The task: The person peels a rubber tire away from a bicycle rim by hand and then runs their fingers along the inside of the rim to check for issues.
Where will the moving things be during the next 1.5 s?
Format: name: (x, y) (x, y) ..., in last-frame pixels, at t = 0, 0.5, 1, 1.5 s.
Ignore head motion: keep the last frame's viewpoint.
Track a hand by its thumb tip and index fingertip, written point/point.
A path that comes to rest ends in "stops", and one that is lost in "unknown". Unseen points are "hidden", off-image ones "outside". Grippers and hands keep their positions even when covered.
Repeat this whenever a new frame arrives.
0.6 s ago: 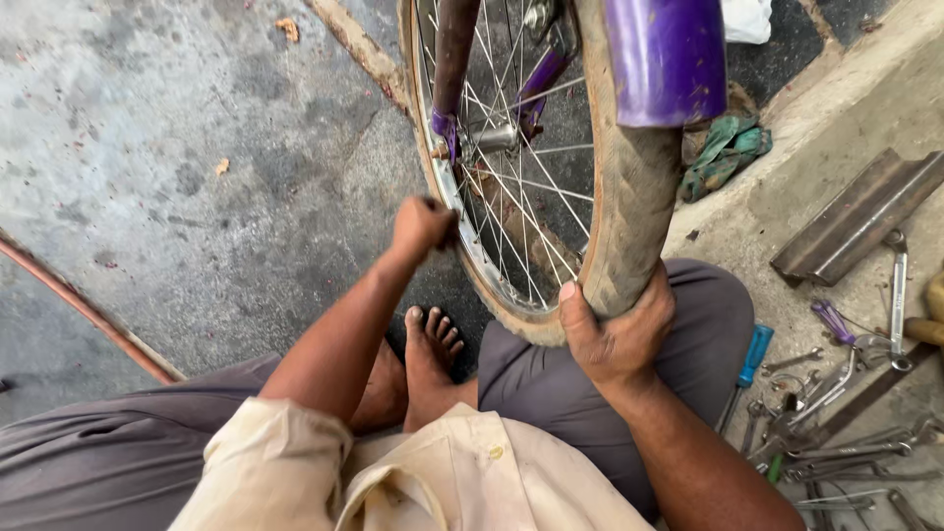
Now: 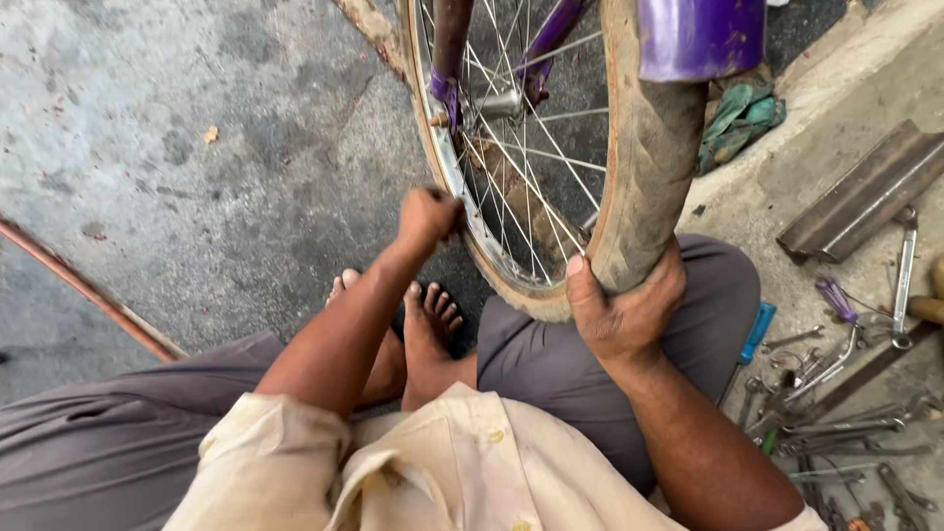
left hand: (459, 199)/(455, 212) (460, 198)/(456, 210) (458, 195)/(456, 209) (447, 185)/(447, 199)

